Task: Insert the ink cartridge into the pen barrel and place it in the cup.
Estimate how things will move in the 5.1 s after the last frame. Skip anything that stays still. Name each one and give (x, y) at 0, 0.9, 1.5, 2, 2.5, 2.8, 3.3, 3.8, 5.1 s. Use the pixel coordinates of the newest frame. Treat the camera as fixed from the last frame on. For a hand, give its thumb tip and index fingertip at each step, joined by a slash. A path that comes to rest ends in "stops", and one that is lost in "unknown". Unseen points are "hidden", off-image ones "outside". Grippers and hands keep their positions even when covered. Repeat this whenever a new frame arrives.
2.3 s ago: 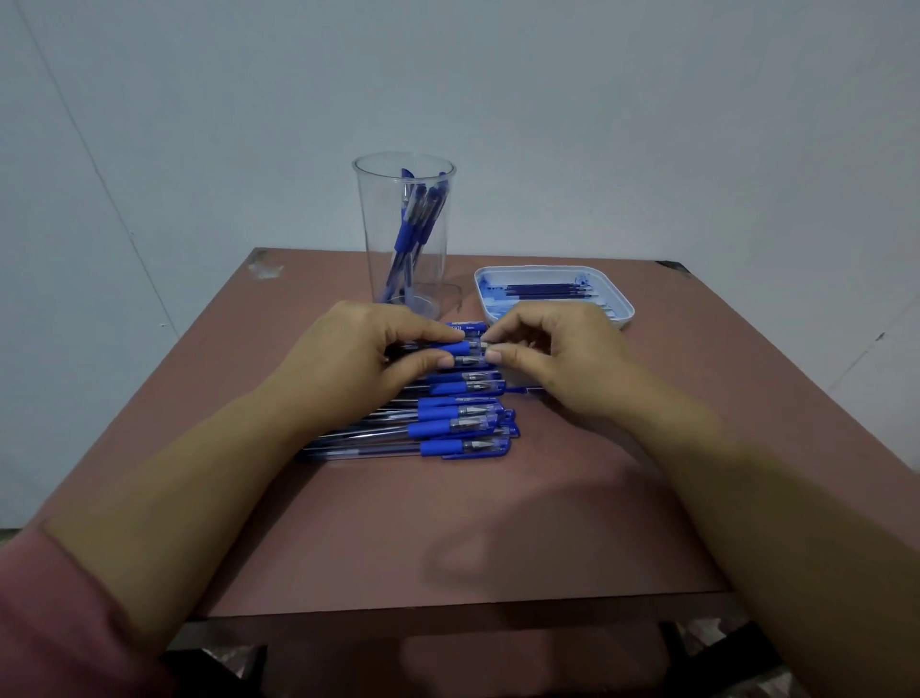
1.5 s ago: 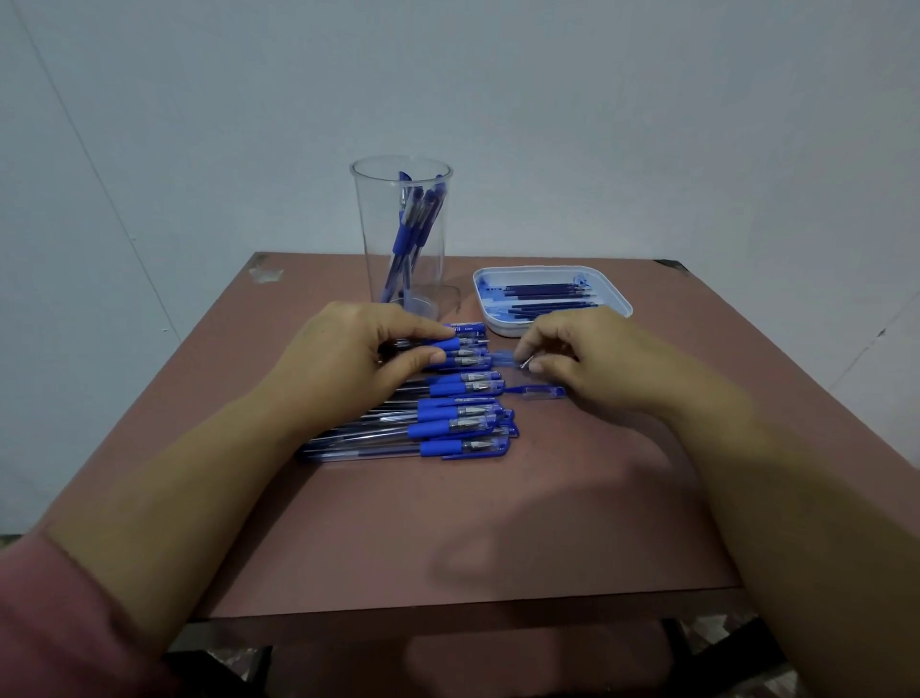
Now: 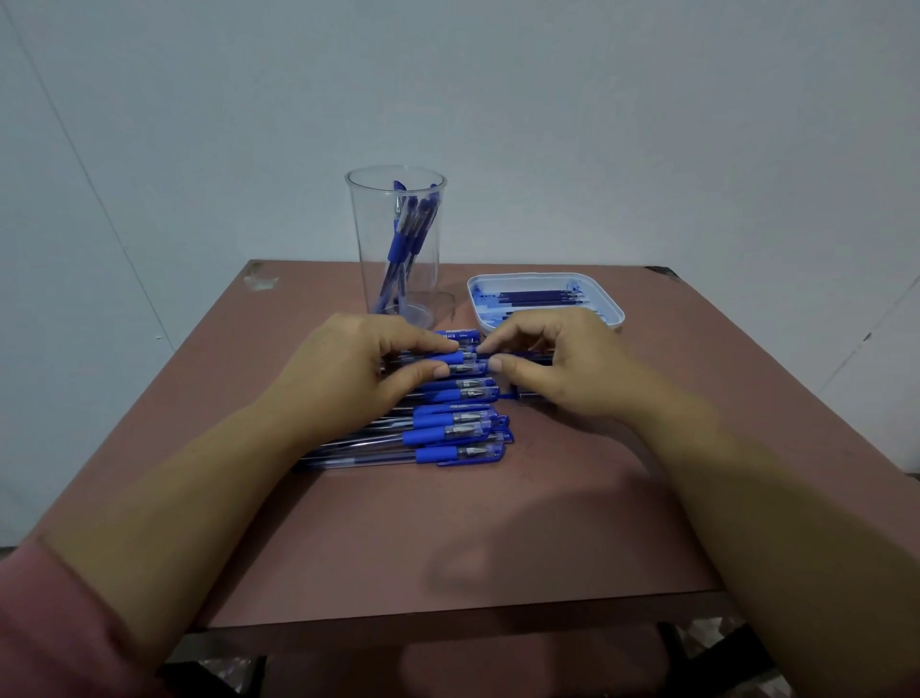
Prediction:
blue gel pen barrel: (443, 358) (425, 339) (424, 339) (425, 338) (427, 339) (435, 340) (429, 344) (437, 352) (435, 352)
blue ink cartridge: (480, 357) (537, 349) hidden hidden hidden hidden hidden hidden hidden
blue ink cartridge: hidden hidden hidden (525, 312) (555, 329) (541, 339) (528, 349) (515, 347) (468, 349)
left hand: (443, 367)/(455, 340) (424, 348)/(435, 320) (421, 348)/(432, 323) (421, 347)/(434, 324) (425, 348)/(438, 323) (431, 351)/(446, 323) (431, 354)/(447, 330) (441, 363)/(457, 337) (437, 360)/(451, 336)
right hand: (489, 361)/(480, 352) (546, 349)/(538, 344) (535, 309)/(528, 306) (523, 313)/(529, 315) (531, 339)/(526, 327) (529, 348)/(524, 334) (520, 357)/(513, 347) (502, 359)/(493, 327) (515, 377)/(497, 369)

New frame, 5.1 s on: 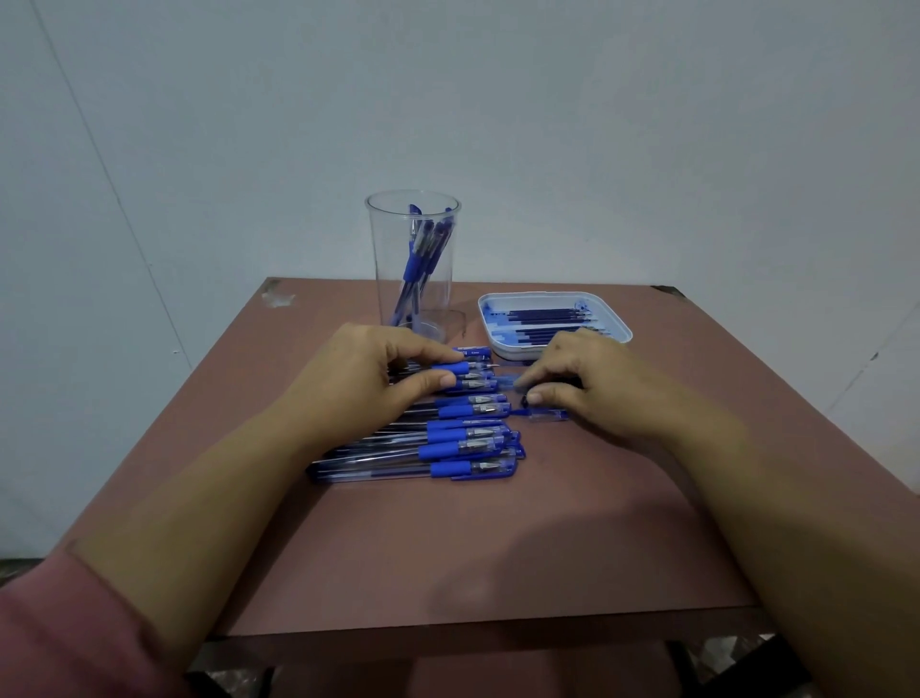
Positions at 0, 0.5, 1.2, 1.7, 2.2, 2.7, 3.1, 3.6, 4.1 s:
silver pen tip cone: (525, 399) (500, 362) (484, 371) (487, 371) (486, 370) (489, 369) (488, 369) (490, 360) (477, 355)
clear pen cap with blue clip: (542, 413) (542, 413) (542, 413) (542, 413) (542, 413) (542, 413) (542, 413) (542, 413) (560, 393)
left hand: (452, 376)/(465, 353) (450, 376)/(463, 353) (458, 379)/(469, 355) (458, 380)/(469, 355) (459, 378)/(470, 355) (459, 378)/(470, 355) (462, 380)/(472, 352) (457, 374)/(468, 346) (443, 365)/(455, 336)
right hand: (526, 394)/(509, 385) (508, 365)/(500, 357) (487, 372)/(481, 363) (487, 379)/(483, 354) (489, 369)/(481, 362) (492, 377)/(485, 356) (491, 365)/(482, 357) (503, 386)/(492, 352) (541, 400)/(542, 392)

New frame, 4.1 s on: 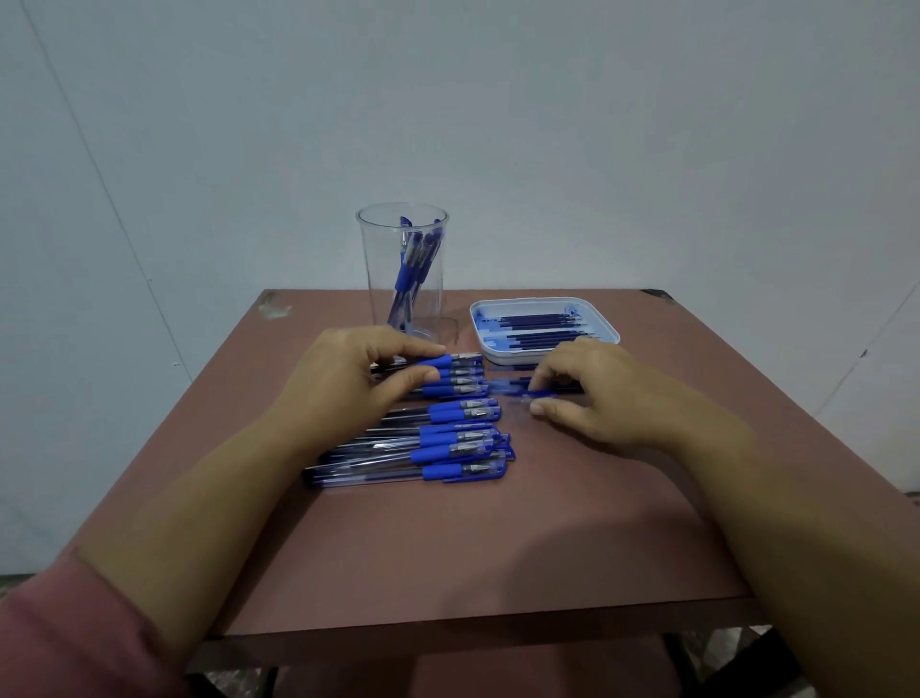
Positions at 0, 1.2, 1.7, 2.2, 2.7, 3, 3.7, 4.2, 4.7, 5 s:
blue gel pen barrel: (434, 361) (448, 377) (484, 341) (479, 176) (415, 280) (415, 280) hidden hidden hidden hidden
clear pen cap with blue clip: (540, 394) (476, 371) (542, 312) (544, 153) hidden hidden hidden hidden hidden hidden
blue gel pen barrel: hidden hidden hidden hidden hidden hidden (444, 409) (447, 410) (458, 366) (449, 366)
clear pen cap with blue clip: hidden hidden hidden hidden hidden hidden (479, 406) (481, 407) (498, 362) (491, 357)
left hand: (434, 370)/(445, 342) (447, 382)/(456, 358) (444, 430)/(413, 357) (439, 453)/(418, 387) (439, 453)/(418, 385) (438, 453)/(419, 385) (438, 451)/(418, 387) (439, 452)/(419, 384) (454, 386)/(461, 338) (447, 378)/(460, 350)
right hand: (530, 403)/(531, 395) (475, 373)/(469, 358) (532, 315)/(523, 301) (545, 163)/(542, 138) (425, 208)/(420, 226) (432, 229)/(424, 210) (477, 401)/(471, 389) (490, 419)/(489, 409) (506, 363)/(497, 354) (489, 362)/(484, 347)

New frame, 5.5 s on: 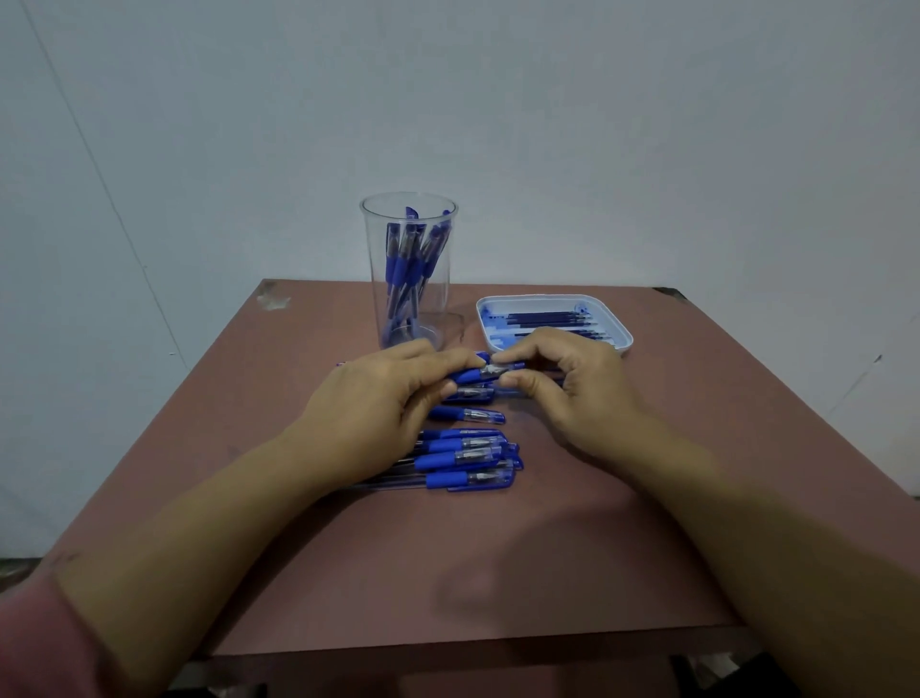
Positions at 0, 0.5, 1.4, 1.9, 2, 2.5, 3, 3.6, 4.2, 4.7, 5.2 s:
blue gel pen barrel: (464, 377) (449, 376) (452, 382) (451, 383) (451, 383) (452, 384) (453, 384) (448, 382) (445, 382) (449, 384) (454, 387)
clear pen cap with blue clip: (503, 368) (534, 376) (532, 430) stops
silver pen tip cone: (492, 370) (489, 373) (483, 379) (484, 379) (484, 377) (483, 378) (484, 379) (498, 377) (522, 399) hidden hidden
blue ink cartridge: hidden hidden hidden hidden hidden hidden hidden hidden (483, 377) (498, 377) (504, 381)
left hand: (448, 379)/(481, 343) (441, 381)/(475, 340) (448, 395)/(464, 357) (447, 393)/(465, 356) (447, 391)/(464, 357) (451, 394)/(465, 357) (447, 394)/(465, 360) (444, 391)/(461, 357) (443, 390)/(458, 359) (445, 395)/(461, 360) (451, 399)/(467, 365)
right hand: (505, 369)/(492, 353) (531, 381)/(529, 375) (484, 377)/(482, 379) (488, 382)/(487, 372) (483, 391)/(490, 369) (482, 379)/(484, 374) (479, 383)/(483, 368) (492, 383)/(488, 370) (525, 392)/(502, 391) (508, 379)/(503, 372) (500, 387)/(491, 369)

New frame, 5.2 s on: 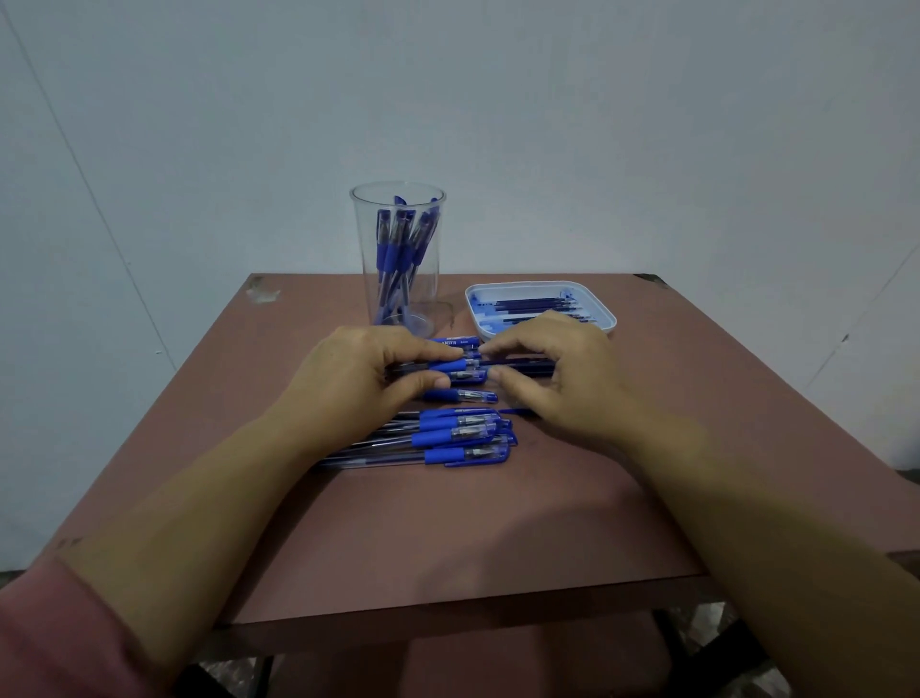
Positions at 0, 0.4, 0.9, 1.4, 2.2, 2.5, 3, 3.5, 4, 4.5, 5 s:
blue gel pen barrel: (448, 366) (450, 367) (428, 351) (430, 354) (433, 350) (432, 349) (432, 347) (433, 345) (436, 345) (435, 344) (440, 360)
blue ink cartridge: (496, 361) (508, 363) (556, 347) (560, 349) (561, 378) stops
blue ink cartridge: hidden hidden hidden hidden hidden (519, 324) (515, 304) (547, 342) (537, 344) (537, 344) (516, 354)
left hand: (446, 379)/(460, 345) (447, 378)/(462, 346) (424, 365)/(441, 333) (427, 367)/(441, 332) (431, 361)/(446, 326) (429, 362)/(444, 325) (428, 361)/(442, 323) (429, 359)/(441, 323) (436, 358)/(447, 320) (437, 355)/(449, 321) (435, 371)/(449, 340)
right hand: (492, 366)/(483, 349) (490, 366)/(481, 352) (557, 345)/(548, 339) (545, 345)/(539, 337) (518, 327)/(511, 321) (517, 327)/(516, 320) (511, 304)/(505, 299) (527, 353)/(524, 340) (507, 352)/(510, 342) (508, 347)/(509, 336) (502, 349)/(499, 344)

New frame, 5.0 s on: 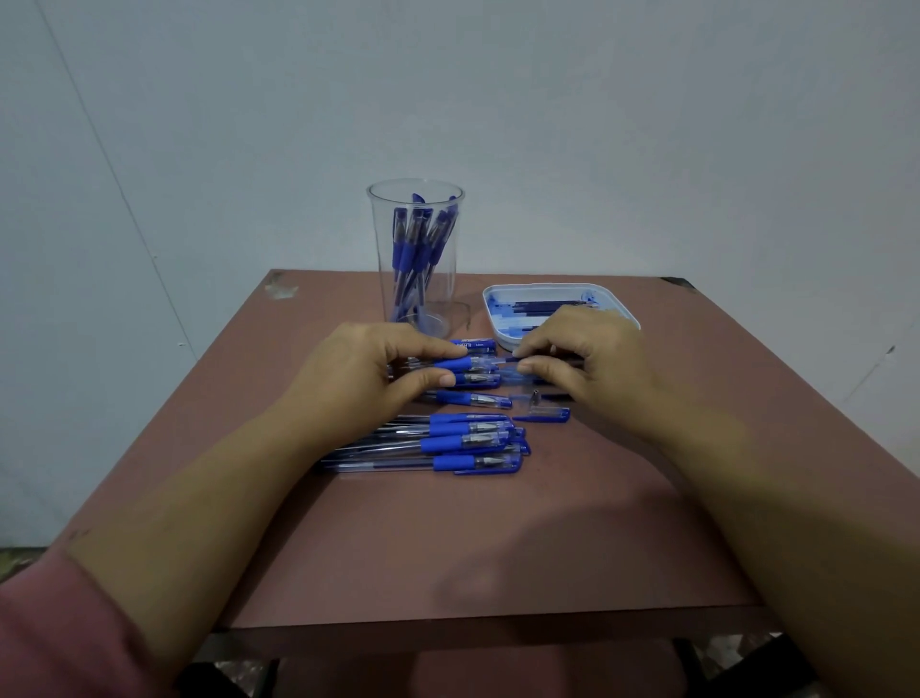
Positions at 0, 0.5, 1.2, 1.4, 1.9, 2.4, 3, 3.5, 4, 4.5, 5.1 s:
silver pen tip cone: (536, 399) (536, 399) (536, 399) (536, 399) (535, 395) (505, 357) (491, 364) stops
blue ink cartridge: (532, 360) (524, 362) (505, 364) (485, 364) (487, 363) hidden hidden hidden hidden hidden hidden
right hand: (518, 355)/(514, 349) (514, 361)/(502, 352) (517, 369)/(514, 359) (518, 364)/(487, 351) (534, 392)/(517, 391) (512, 359)/(501, 350) (496, 373)/(489, 352) (491, 365)/(489, 357) (491, 373)/(488, 349) (494, 362)/(486, 356) (493, 366)/(488, 354)

